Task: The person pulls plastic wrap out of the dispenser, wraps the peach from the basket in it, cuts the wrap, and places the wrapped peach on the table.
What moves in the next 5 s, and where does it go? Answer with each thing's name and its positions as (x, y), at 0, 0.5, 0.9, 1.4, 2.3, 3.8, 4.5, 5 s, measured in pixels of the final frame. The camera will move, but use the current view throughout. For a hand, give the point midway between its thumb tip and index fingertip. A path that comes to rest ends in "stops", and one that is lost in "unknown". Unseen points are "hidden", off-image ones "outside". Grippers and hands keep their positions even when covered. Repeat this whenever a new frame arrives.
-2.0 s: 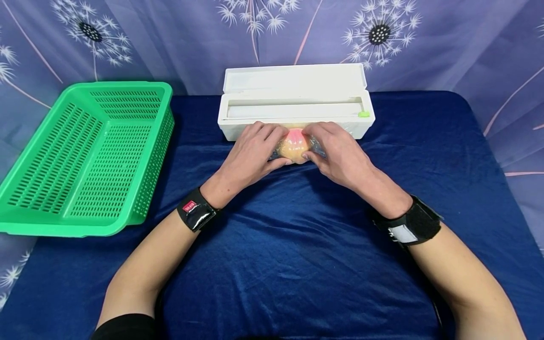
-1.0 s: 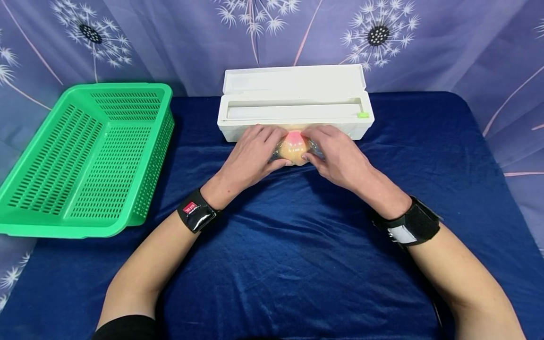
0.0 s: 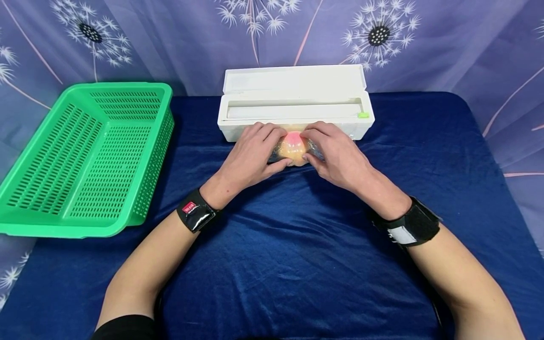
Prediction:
left hand: (292, 149) (292, 149) (290, 152) (263, 153) (238, 161) (237, 161) unknown
right hand: (305, 146) (307, 149) (307, 146) (331, 150) (370, 152) unknown

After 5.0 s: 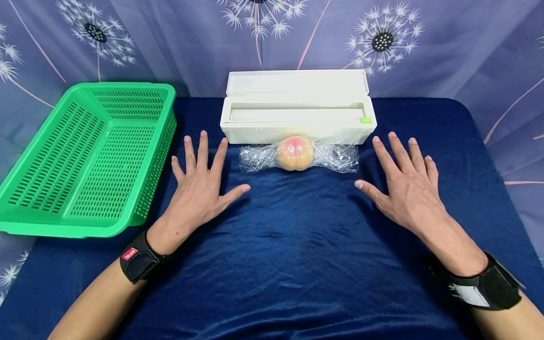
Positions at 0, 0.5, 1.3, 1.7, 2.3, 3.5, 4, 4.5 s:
left hand: (239, 163) (239, 164) (239, 164) (239, 159) (233, 137) (239, 125) stops

